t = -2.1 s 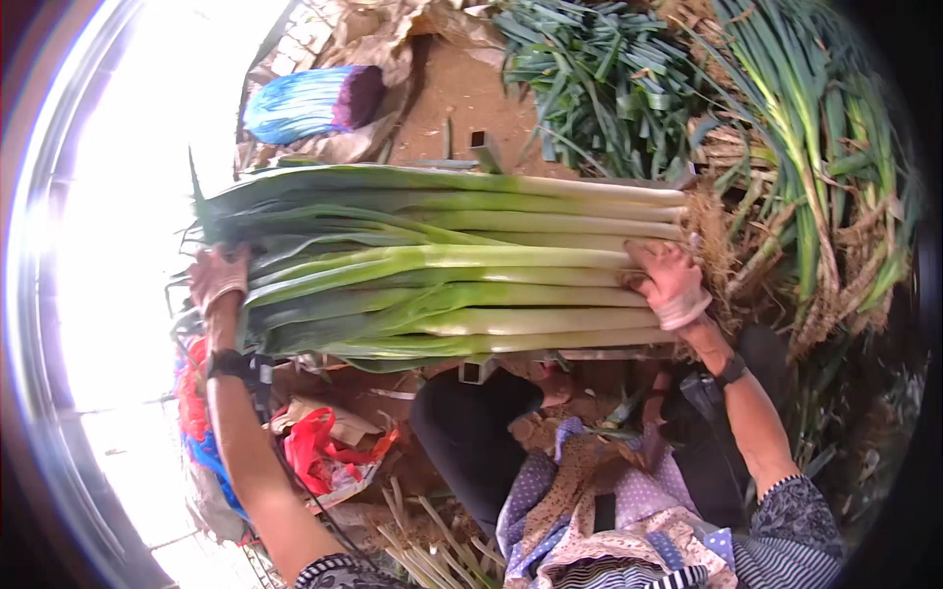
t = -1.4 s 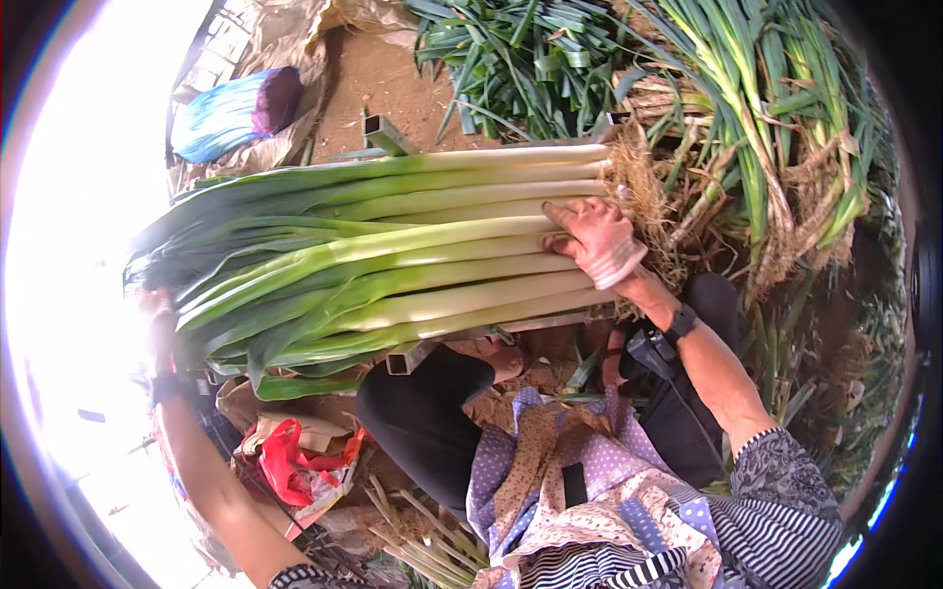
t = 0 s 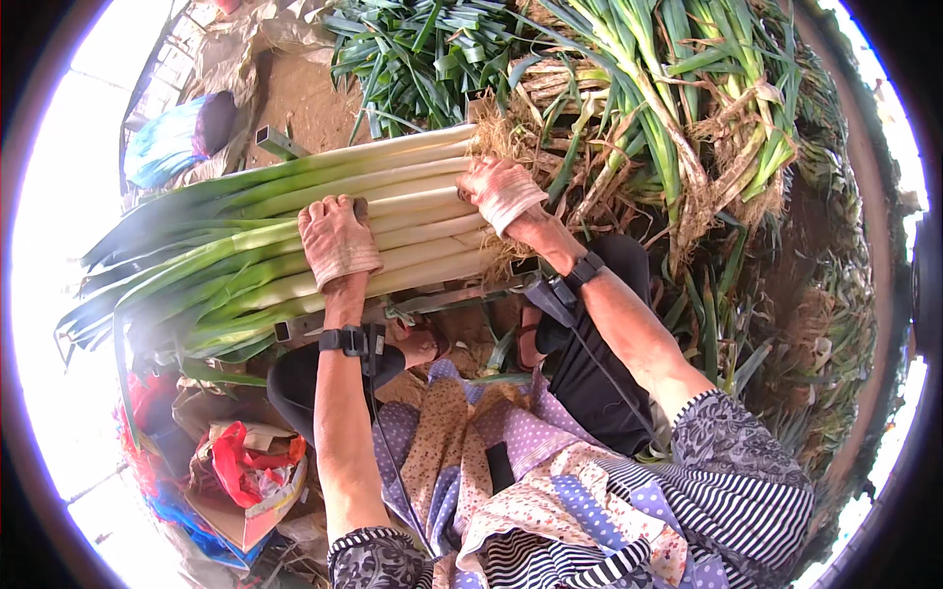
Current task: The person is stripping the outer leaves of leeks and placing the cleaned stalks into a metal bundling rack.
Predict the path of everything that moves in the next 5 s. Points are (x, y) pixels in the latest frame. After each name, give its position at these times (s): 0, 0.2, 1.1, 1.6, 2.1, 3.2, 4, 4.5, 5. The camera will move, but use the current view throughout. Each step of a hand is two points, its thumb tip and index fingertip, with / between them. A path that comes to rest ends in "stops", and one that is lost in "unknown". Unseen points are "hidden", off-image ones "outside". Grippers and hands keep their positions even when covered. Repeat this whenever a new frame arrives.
thick leek with broad green leaves: hidden hidden (684, 108) (638, 66) (663, 105) (693, 199) (683, 207) (682, 197) (677, 212)
left hand: (361, 202)/(347, 207) (362, 204)/(349, 209) (350, 190)/(336, 181) (679, 182)/(677, 172) (629, 172)/(625, 171) (672, 210)/(675, 218) (671, 166)/(673, 171) (635, 135)/(685, 171) (658, 140)/(700, 168)
right hand: (476, 192)/(475, 188) (468, 192)/(468, 189) (639, 199)/(631, 180) (672, 164)/(682, 155) (678, 201)/(681, 215) (720, 329)/(729, 317) (705, 250)/(732, 247) (694, 260)/(707, 255) (670, 294)/(671, 289)

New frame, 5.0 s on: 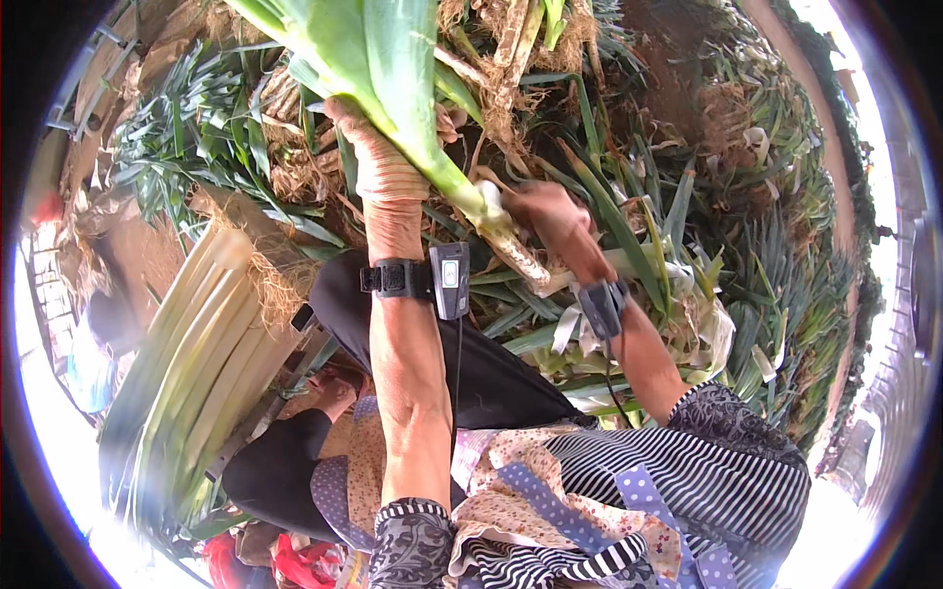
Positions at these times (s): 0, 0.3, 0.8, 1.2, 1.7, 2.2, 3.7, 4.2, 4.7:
thick leek with broad green leaves: (420, 147) (436, 146) (435, 144) (433, 154) (405, 134) (403, 130) (411, 147) (420, 160) (411, 127)
left hand: (326, 104)/(427, 72) (345, 81)/(419, 72) (396, 72)/(423, 79) (368, 75)/(391, 84) (358, 80)/(344, 86) (379, 82)/(342, 85) (317, 85)/(357, 72) (293, 121)/(377, 91) (338, 95)/(422, 72)
right hand: (519, 211)/(519, 204) (560, 237)/(575, 211) (532, 264)/(544, 247) (644, 356)/(639, 348) (578, 218)/(578, 193) (486, 227)/(490, 218) (608, 342)/(609, 337) (568, 266)/(580, 219) (622, 325)/(631, 316)

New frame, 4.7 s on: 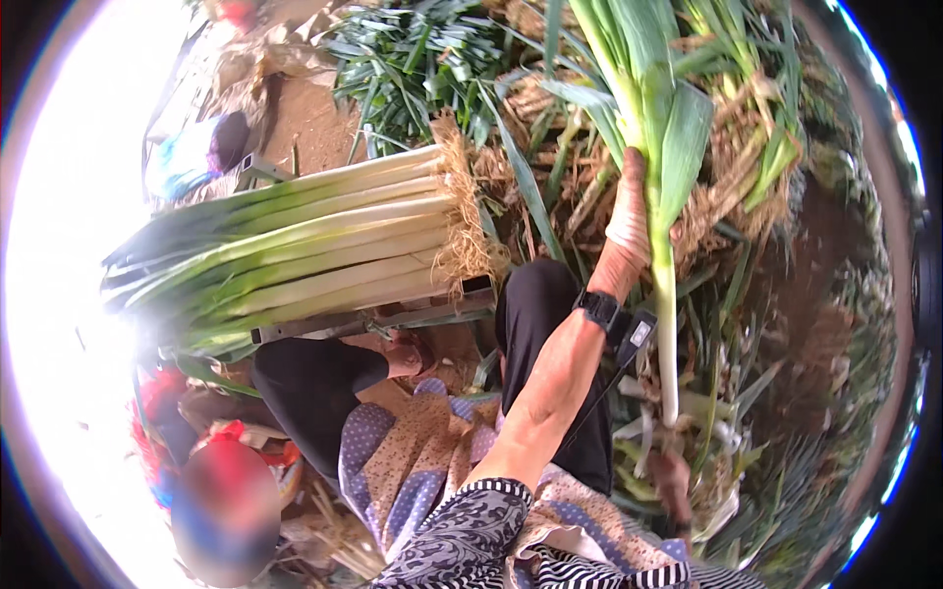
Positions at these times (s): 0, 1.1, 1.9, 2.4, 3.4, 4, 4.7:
thick leek with broad green leaves: (657, 214) (673, 240) (221, 203) (254, 224) (289, 227) (284, 231) (243, 239)
left hand: (624, 153)/(675, 178) (622, 163)/(654, 176) (115, 229)/(148, 205) (168, 231)/(192, 223) (280, 240)/(255, 226) (277, 243)/(252, 233) (147, 232)/(138, 249)
right hand: (653, 454)/(663, 450) (755, 469)/(787, 446) (413, 184)/(407, 149) (414, 201)/(415, 178) (396, 226)/(419, 186) (391, 227)/(410, 190) (387, 238)/(399, 196)

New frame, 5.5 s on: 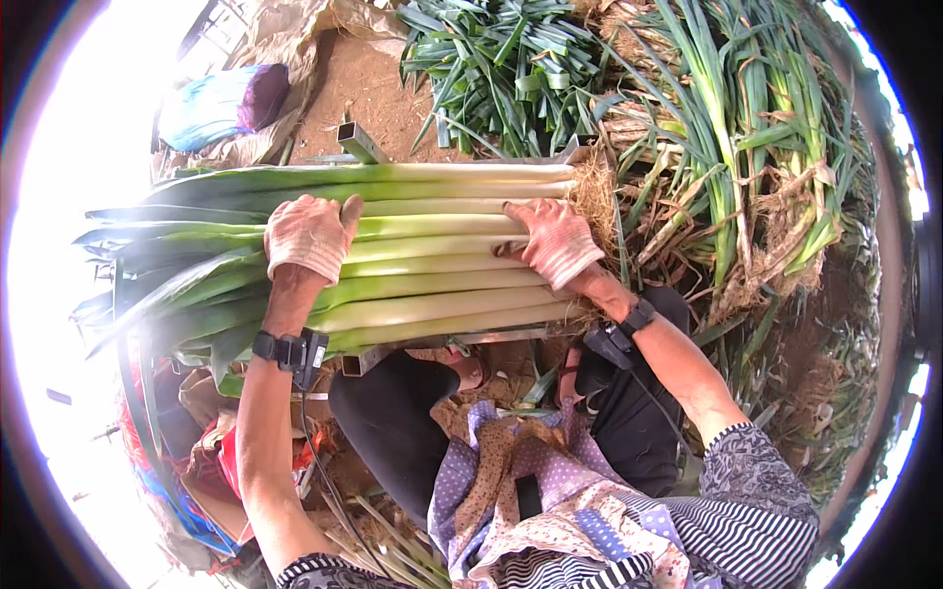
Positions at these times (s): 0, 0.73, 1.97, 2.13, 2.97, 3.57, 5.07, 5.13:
left hand: (355, 201)/(326, 224) (345, 203)/(320, 225) (519, 180)/(510, 159) (701, 271)/(699, 254) (716, 253)/(715, 271) (731, 264)/(731, 281) (739, 263)/(737, 278) (739, 261)/(738, 276)
right hand: (495, 252)/(510, 203) (504, 222)/(512, 216) (737, 236)/(746, 232) (730, 238)/(738, 231) (746, 253)/(739, 261) (737, 290)/(735, 299) (755, 358)/(761, 352) (764, 365)/(763, 361)

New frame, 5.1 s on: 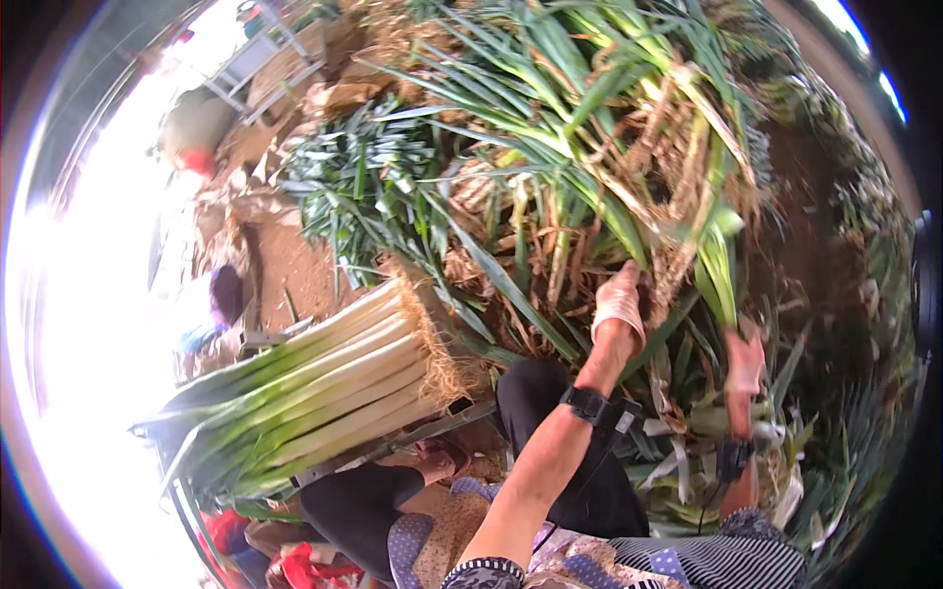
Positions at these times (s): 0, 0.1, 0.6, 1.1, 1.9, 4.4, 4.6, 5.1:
leek with pale green top: (666, 58) (666, 58) (666, 58) (666, 58) (659, 87) (600, 243) (614, 262) (551, 262)
torn bunch of light green leek leaves: (718, 272) (733, 274) (752, 194) hidden hidden hidden hidden hidden
left hand: (631, 255)/(644, 269) (628, 254)/(641, 269) (632, 249)/(649, 264) (601, 250)/(619, 261) (616, 257)/(632, 271) (605, 239)/(634, 233) (608, 242)/(634, 255) (504, 221)/(543, 228)
right hand: (730, 330)/(738, 317) (744, 333)/(747, 325) (716, 229)/(713, 215) (659, 176)/(666, 158) (724, 214)/(712, 207) (673, 307)/(672, 295) (696, 387)/(698, 384) (722, 511)/(718, 510)

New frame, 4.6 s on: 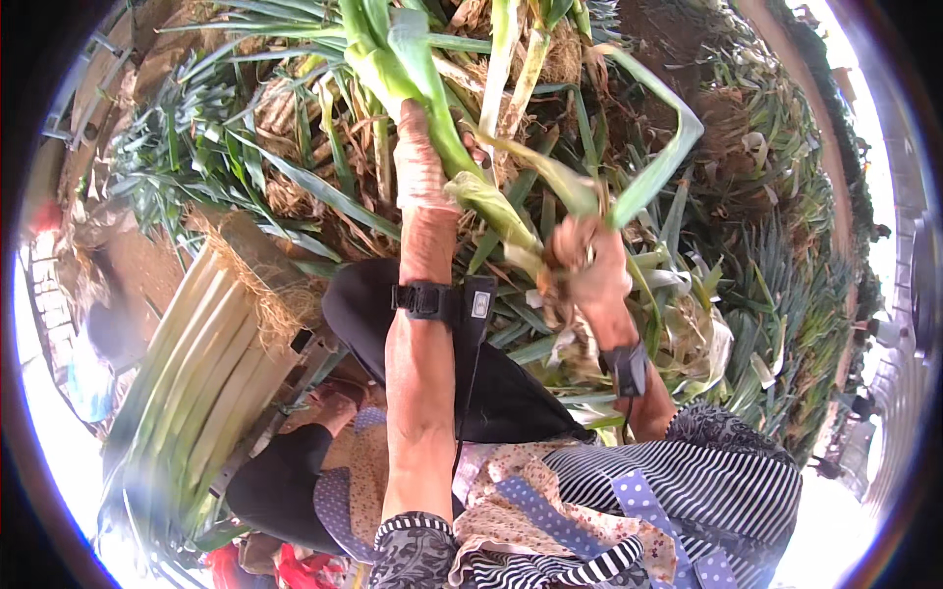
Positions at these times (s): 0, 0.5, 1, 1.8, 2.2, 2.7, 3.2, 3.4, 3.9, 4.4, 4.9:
leek with pale green top: (439, 133) (367, 159) (442, 138) (393, 151) (425, 124) (390, 136) (379, 165) (386, 165) (370, 109) (416, 5) (375, 89)
single long leek leaf: hidden hidden hidden hidden hidden hidden hidden hidden (206, 145) (411, 110) (493, 78)
left hand: (403, 100)/(446, 110) (286, 119)/(334, 112) (416, 94)/(430, 101) (330, 92)/(368, 97) (406, 89)/(417, 93) (364, 94)/(345, 104) (287, 110)/(326, 114) (302, 114)/(343, 109) (332, 110)/(371, 94) (484, 166)/(477, 184) (313, 120)/(401, 77)
right hand: (567, 241)/(569, 237) (653, 370)/(649, 368) (510, 197)/(518, 142) (635, 362)/(626, 346) (536, 201)/(547, 171) (507, 300)/(503, 292) (619, 399)/(614, 385) (604, 310)/(604, 287) (493, 268)/(494, 251) (502, 159)/(516, 154) (489, 225)/(511, 205)

